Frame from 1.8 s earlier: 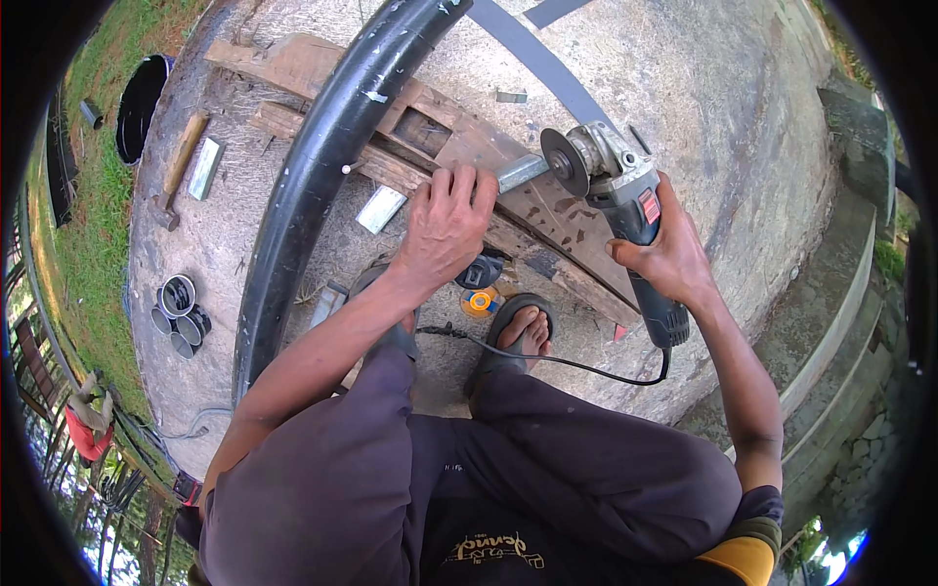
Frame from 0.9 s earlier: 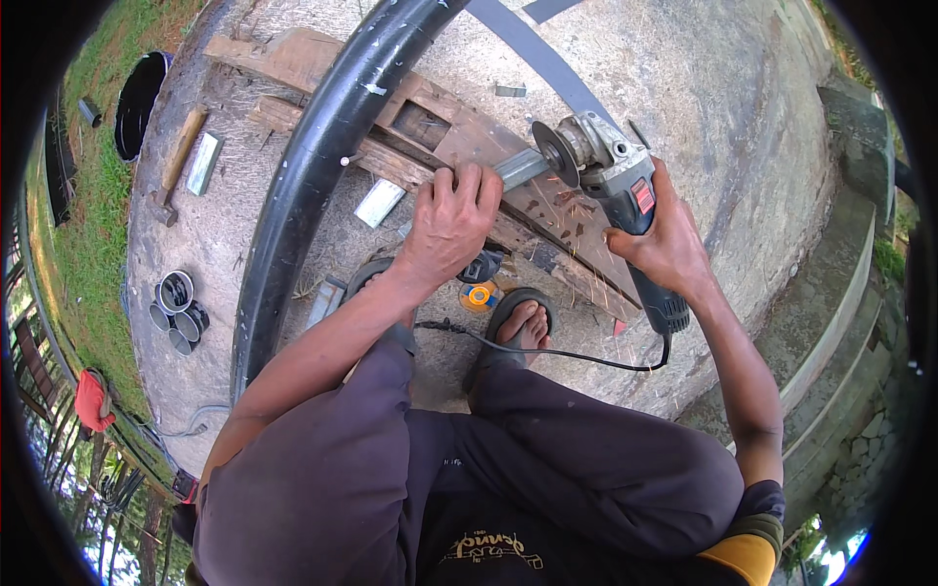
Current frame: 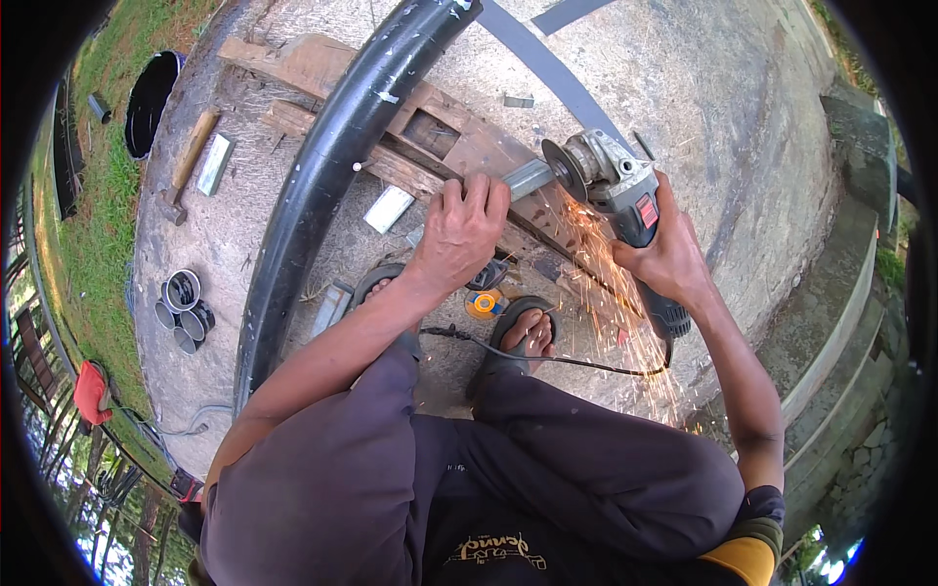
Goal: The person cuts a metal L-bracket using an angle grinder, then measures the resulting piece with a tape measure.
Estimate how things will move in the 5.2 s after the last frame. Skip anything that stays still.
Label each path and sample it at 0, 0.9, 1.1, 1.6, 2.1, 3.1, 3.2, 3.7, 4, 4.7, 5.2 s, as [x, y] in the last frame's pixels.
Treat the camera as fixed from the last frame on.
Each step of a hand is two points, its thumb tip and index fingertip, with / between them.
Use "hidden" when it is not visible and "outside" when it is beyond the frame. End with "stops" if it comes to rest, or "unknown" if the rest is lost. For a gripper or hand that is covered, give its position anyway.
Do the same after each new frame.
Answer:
angle grinder: [632, 209] [642, 207] [635, 197] [629, 193] [627, 187] [624, 184] [624, 183] [622, 180] [621, 178] [615, 169] [611, 176]
long galvanized rectangular metal tube: [514, 186] [500, 169] stops
left hand: [485, 209]/[488, 197] [498, 204]/[480, 162] [505, 195]/[481, 166] stops
right hand: [623, 241]/[648, 164] [634, 245]/[660, 173] [625, 239]/[651, 166] [622, 232]/[642, 159] [619, 228]/[641, 154] [617, 224]/[639, 147] [614, 223]/[642, 143] [611, 217]/[641, 138] [609, 217]/[638, 139] [604, 207]/[628, 132] [609, 218]/[632, 140]

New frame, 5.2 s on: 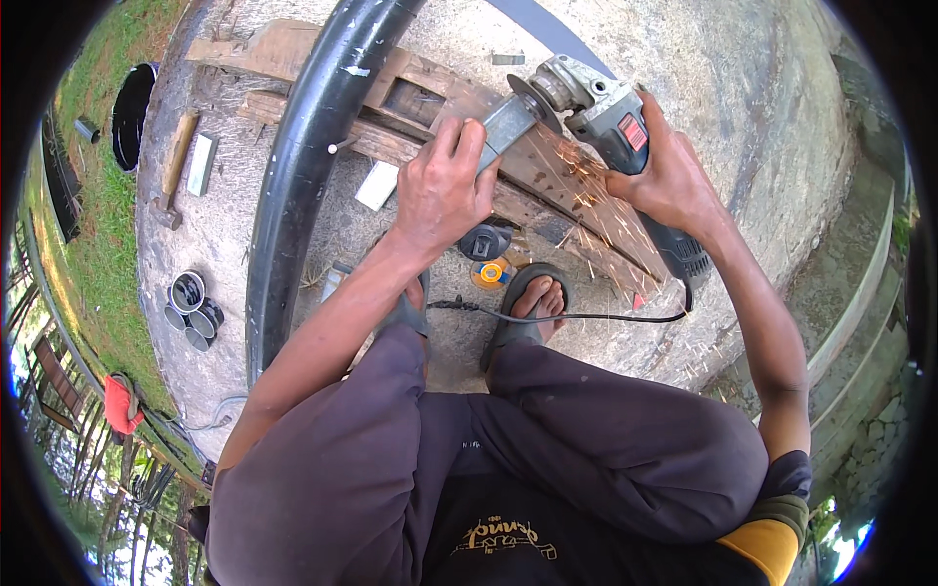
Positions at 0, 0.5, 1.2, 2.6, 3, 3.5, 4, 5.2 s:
angle grinder: [616, 132] [648, 186] [691, 194] [672, 163] [700, 117] [680, 142] [669, 173] [673, 193]
long galvanized rectangular metal tube: [494, 133] [488, 139] [463, 143] [427, 155] [459, 144] [454, 173] [484, 129] [480, 143]
left hand: [494, 161]/[477, 134] [494, 158]/[476, 133] [469, 152]/[459, 107] [591, 292]/[590, 207] [472, 170]/[458, 108] [442, 176]/[465, 139] [487, 152]/[476, 102] [579, 245]/[547, 178]
right hand: [616, 177]/[636, 92] [639, 223]/[657, 146] [663, 207]/[692, 160] [647, 163]/[657, 147] [687, 124]/[693, 115] [663, 166]/[680, 141] [643, 194]/[666, 156] [671, 182]/[665, 158]

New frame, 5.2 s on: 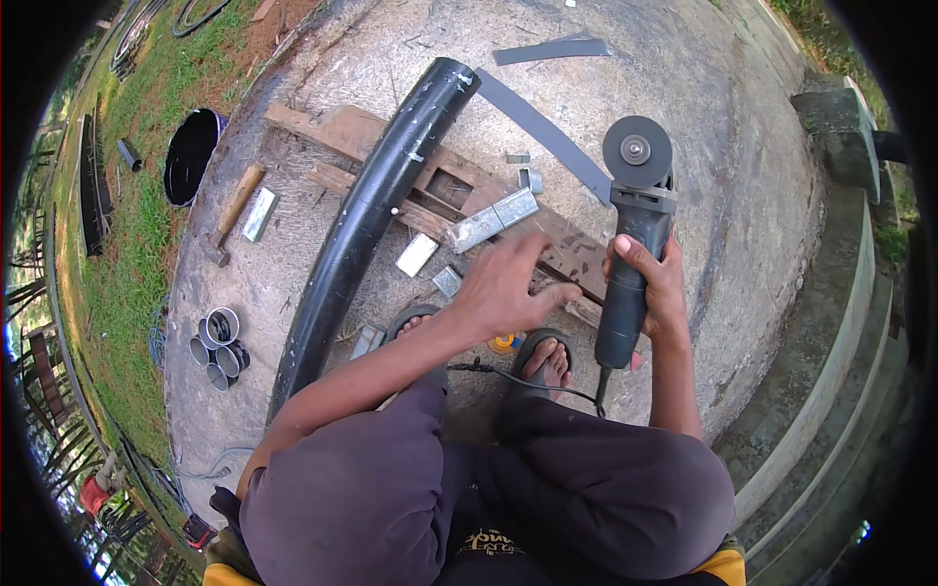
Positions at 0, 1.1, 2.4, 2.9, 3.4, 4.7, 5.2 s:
angle grinder: [638, 242] [610, 216] [602, 195] [675, 244] [631, 229] [658, 194] [657, 193]
long galvanized rectangular metal tube: [492, 221] [507, 206] [508, 201] [495, 204] [485, 207] [495, 211] [493, 218]
left hand: [571, 296]/[544, 248] [513, 226]/[491, 209] [513, 226]/[494, 208] [498, 227]/[472, 202] [628, 345]/[609, 266] [475, 211]/[469, 206] [478, 229]/[460, 218]
right hand: [631, 230]/[630, 219] [607, 248]/[621, 187] [604, 232]/[613, 169] [709, 230]/[676, 215] [680, 241]/[614, 203] [644, 202]/[671, 200] [642, 200]/[675, 192]

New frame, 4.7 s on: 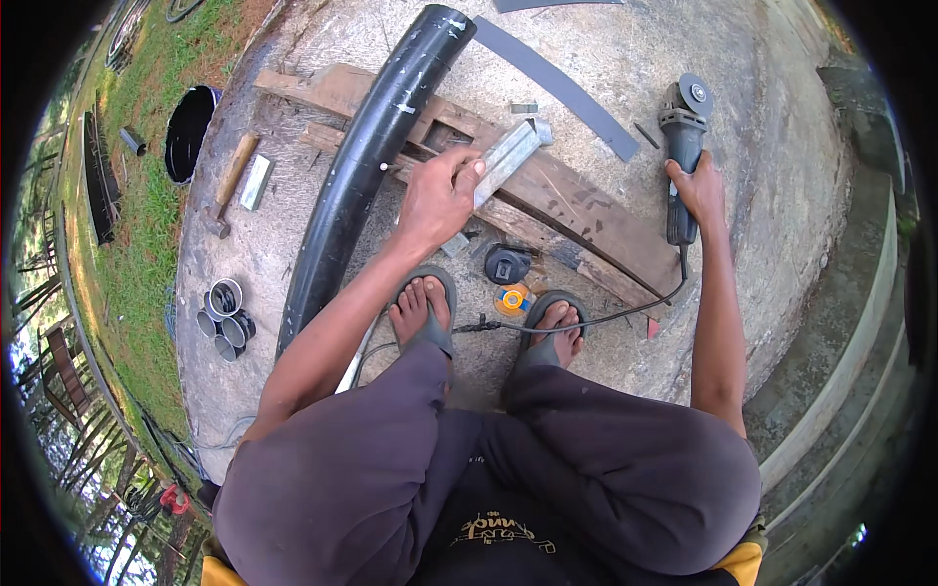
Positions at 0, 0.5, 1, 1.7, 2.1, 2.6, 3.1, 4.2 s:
short galvanized metal tube piece: [456, 245] [456, 245] [456, 245] [453, 243] [436, 245] [444, 241] [453, 242] [470, 243]
black tape measure: [507, 264] [507, 264] [507, 264] [507, 264] [507, 264] [500, 264] [515, 296] [544, 268]
left hand: [481, 165]/[476, 160] [486, 184]/[467, 172] [434, 240]/[415, 212] [453, 263]/[441, 227] [436, 264]/[431, 226] [426, 248]/[448, 208] [431, 234]/[454, 214] [441, 235]/[470, 201]
right hand: [668, 162]/[697, 162] [666, 159]/[702, 153] [677, 172]/[692, 153] [620, 187]/[625, 166] [593, 199]/[595, 179] [506, 290]/[499, 259] [493, 332]/[506, 258] [533, 298]/[513, 228]

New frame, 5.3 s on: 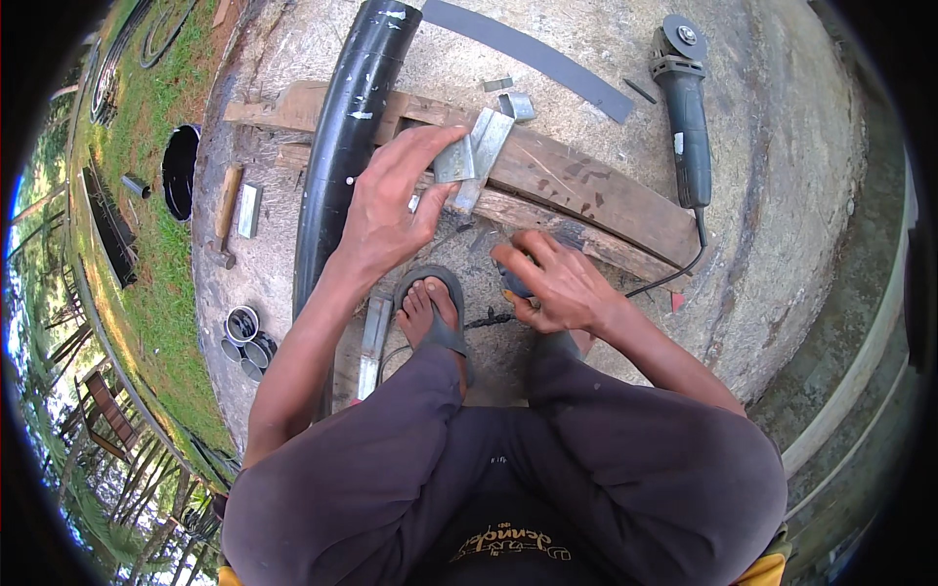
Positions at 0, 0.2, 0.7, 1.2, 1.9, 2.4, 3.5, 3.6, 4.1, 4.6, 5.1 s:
long galvanized rectangular metal tube: [482, 158] [482, 158] [477, 167] [483, 181] [515, 172] [522, 171] [540, 156] [542, 156] [540, 155] [551, 147] [547, 144]
short galvanized metal tube piece: [454, 158] [484, 135] [495, 126] [453, 147] [487, 170] [491, 169] [513, 156] [513, 155] [512, 153] [507, 152] [502, 150]
left hand: [446, 184]/[461, 129] [467, 147]/[499, 104] [483, 144]/[505, 101] [475, 156]/[452, 111] [479, 203]/[458, 154] [483, 204]/[467, 173] [496, 177]/[483, 136] [495, 177]/[483, 135] [506, 167]/[487, 131] [505, 163]/[488, 135] [496, 162]/[482, 137]
right hand: [523, 297]/[497, 250] [515, 294]/[489, 267] [516, 293]/[492, 268] [490, 227]/[491, 179] [510, 193]/[495, 149] [509, 182]/[490, 146] [535, 165]/[518, 128] [534, 165]/[518, 126] [530, 167]/[516, 129] [533, 222]/[528, 189] [535, 291]/[515, 244]

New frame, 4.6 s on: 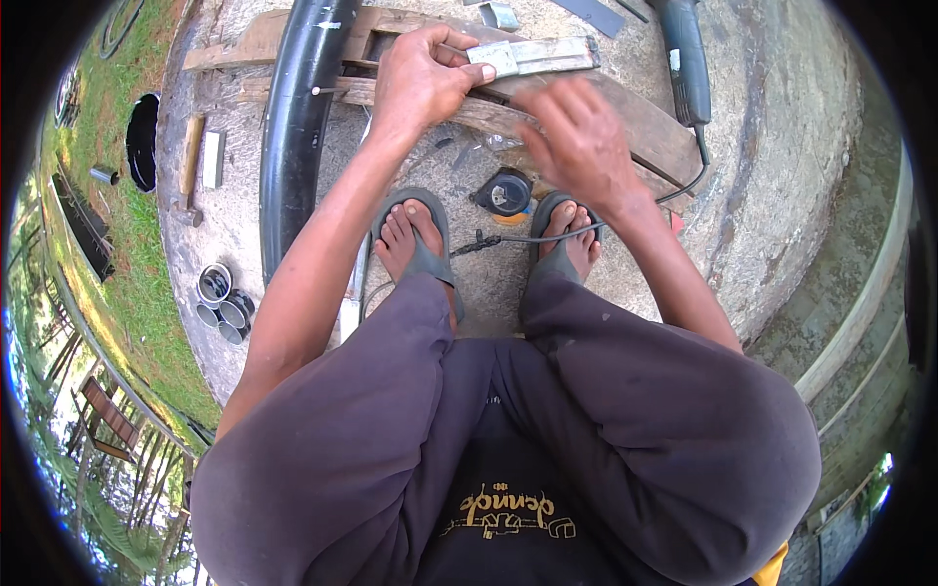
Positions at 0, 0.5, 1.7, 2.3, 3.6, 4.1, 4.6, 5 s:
black tape measure: [504, 192] [502, 193] [473, 212] stops
right hand: [522, 132]/[517, 95] [526, 213]/[502, 161] [514, 210]/[498, 190] [509, 213]/[504, 199] [511, 211]/[504, 193] [509, 204]/[503, 185] [521, 209]/[505, 189] [519, 210]/[505, 184]

